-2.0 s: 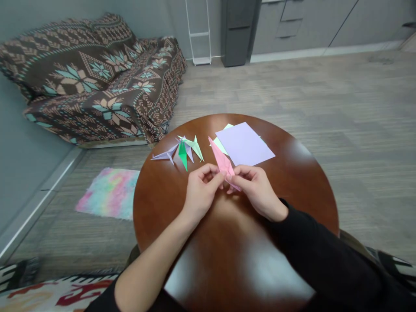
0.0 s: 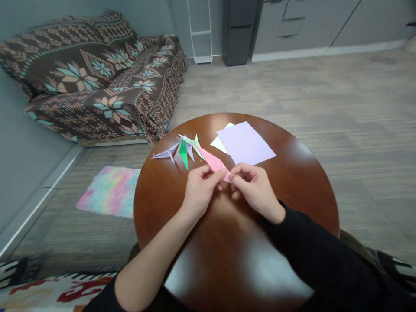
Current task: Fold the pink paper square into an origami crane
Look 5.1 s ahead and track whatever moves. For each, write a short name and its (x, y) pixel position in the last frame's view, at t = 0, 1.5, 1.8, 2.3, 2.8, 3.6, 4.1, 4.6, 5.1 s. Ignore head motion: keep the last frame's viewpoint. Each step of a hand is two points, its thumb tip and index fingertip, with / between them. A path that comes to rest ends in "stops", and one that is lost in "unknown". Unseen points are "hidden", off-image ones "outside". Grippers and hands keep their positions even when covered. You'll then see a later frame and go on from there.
pink folded origami paper: (217, 166) (219, 170) (221, 172) (217, 172) (214, 171) (211, 172) (232, 164) (230, 187) (228, 190)
left hand: (229, 171)/(226, 177) (228, 167)/(229, 168) (226, 167)/(227, 168) (224, 166)/(223, 167) (225, 165)/(222, 168) (223, 167)/(219, 167) (188, 150)/(222, 160) (239, 174)/(240, 179) (238, 177)/(238, 177)
right hand: (228, 178)/(231, 182) (229, 172)/(229, 173) (232, 172)/(230, 176) (231, 170)/(231, 169) (228, 168)/(228, 175) (227, 166)/(230, 179) (250, 156)/(255, 163) (231, 170)/(234, 174) (235, 164)/(235, 174)

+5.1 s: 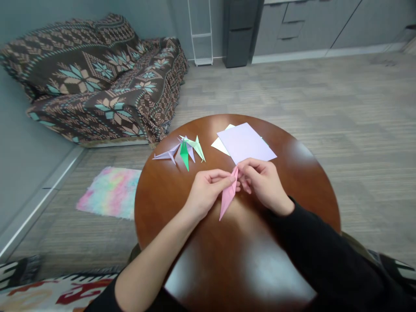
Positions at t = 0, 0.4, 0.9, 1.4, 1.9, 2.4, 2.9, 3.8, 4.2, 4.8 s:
left hand: (240, 178)/(240, 178) (240, 179)/(239, 182) (240, 178)/(238, 181) (237, 175)/(234, 179) (238, 176)/(236, 182) (237, 177)/(234, 181) (234, 182)/(231, 185) (236, 186)/(233, 190) (237, 178)/(231, 183) (242, 184)/(238, 191)
right hand: (237, 165)/(236, 175) (230, 173)/(234, 175) (238, 163)/(238, 171) (231, 172)/(236, 177) (232, 175)/(236, 177) (230, 175)/(234, 175) (234, 179)/(235, 183) (249, 183)/(250, 186) (233, 180)/(236, 183) (240, 184)/(241, 187)

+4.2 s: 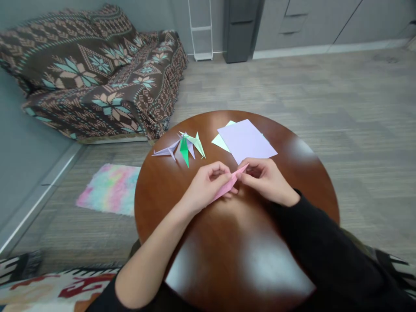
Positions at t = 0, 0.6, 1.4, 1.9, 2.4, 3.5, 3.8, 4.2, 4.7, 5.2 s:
pink folded origami paper: (231, 181) (233, 183) (226, 187) (230, 185) (232, 183) (234, 183) (233, 183) (230, 175) (234, 181) (224, 173)
left hand: (238, 174)/(232, 179) (243, 181)/(239, 187) (236, 177)/(231, 180) (235, 179)/(227, 182) (231, 177)/(230, 177) (244, 181)/(239, 184) (243, 182)/(235, 188) (235, 171)/(229, 172) (235, 169)/(229, 177) (221, 161)/(216, 168)
right hand: (233, 177)/(237, 179) (241, 181)/(242, 183) (229, 176)/(234, 177) (235, 170)/(241, 172) (237, 168)/(243, 171) (233, 171)/(238, 172) (240, 162)/(246, 169) (230, 172)/(233, 174) (233, 177)/(234, 181) (236, 171)/(234, 176)

